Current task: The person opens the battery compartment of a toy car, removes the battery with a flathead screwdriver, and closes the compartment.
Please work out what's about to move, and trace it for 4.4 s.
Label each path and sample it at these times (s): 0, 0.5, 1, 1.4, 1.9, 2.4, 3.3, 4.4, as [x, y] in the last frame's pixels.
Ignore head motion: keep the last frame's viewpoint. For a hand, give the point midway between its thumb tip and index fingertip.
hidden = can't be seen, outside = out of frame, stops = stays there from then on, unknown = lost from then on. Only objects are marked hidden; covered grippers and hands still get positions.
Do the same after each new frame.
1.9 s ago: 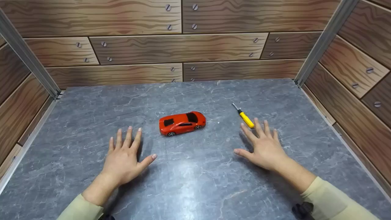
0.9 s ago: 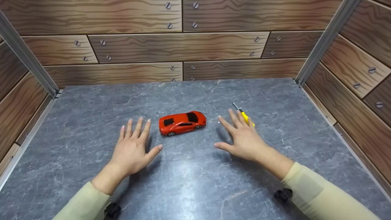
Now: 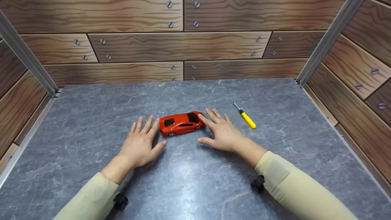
red toy car: [183, 123] [183, 124] [183, 124] [185, 126] [191, 132] [193, 139] [197, 147] [198, 150]

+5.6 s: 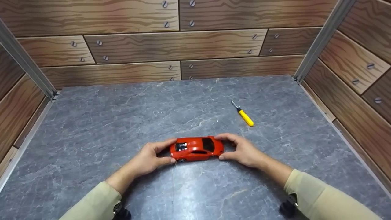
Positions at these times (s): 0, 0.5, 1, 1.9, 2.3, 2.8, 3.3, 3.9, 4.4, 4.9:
red toy car: [197, 149] [196, 147] [196, 146] [197, 141] [197, 139] [196, 138] [196, 138] [195, 139] [194, 140] [193, 142]
left hand: [183, 151] [182, 149] [181, 147] [181, 140] [179, 137] [178, 134] [178, 134] [178, 137] [178, 139] [178, 140]
right hand: [221, 149] [222, 147] [224, 144] [226, 140] [225, 139] [225, 137] [224, 135] [222, 137] [220, 137] [219, 138]

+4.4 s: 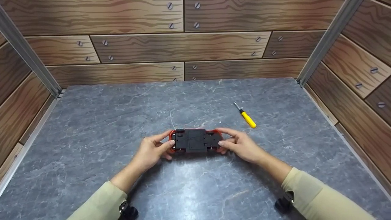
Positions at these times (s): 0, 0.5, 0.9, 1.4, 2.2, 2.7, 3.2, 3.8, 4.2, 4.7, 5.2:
left hand: [180, 139] [181, 140] [181, 141] [181, 140] [180, 141] [177, 140] [185, 152] [186, 156] [188, 163] [194, 172] [203, 177]
right hand: [223, 138] [221, 139] [221, 140] [221, 140] [222, 140] [226, 140] [219, 155] [218, 152] [217, 143] [215, 134] [210, 129]

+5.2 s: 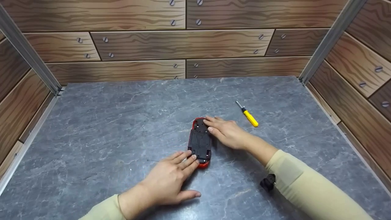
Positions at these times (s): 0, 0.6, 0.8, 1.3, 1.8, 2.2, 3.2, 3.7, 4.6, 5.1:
left hand: [205, 177] [211, 178] [212, 178] [212, 175] [199, 144] [195, 137] [197, 140] stops
right hand: [212, 127] [206, 126] [205, 126] [206, 125] [216, 123] [216, 127] [210, 133] [209, 135] stops

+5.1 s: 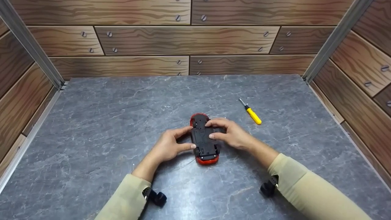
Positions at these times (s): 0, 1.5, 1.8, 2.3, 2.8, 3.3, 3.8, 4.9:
black battery cover: [203, 137] [204, 134] [204, 132] [211, 125] [224, 119] [229, 117] [227, 116] [224, 116]
right hand: [213, 134] [214, 130] [215, 129] [224, 124] [235, 121] [240, 121] [239, 119] [236, 120]

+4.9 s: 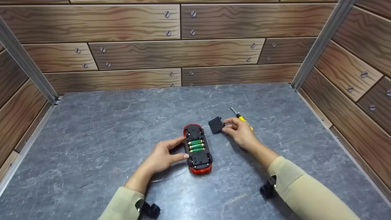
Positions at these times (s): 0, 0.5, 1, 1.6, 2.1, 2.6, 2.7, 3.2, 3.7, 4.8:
right hand: [228, 129] [227, 129] [234, 124] [250, 117] [247, 123] [248, 123] [248, 123] [248, 124] [248, 124] [253, 119]

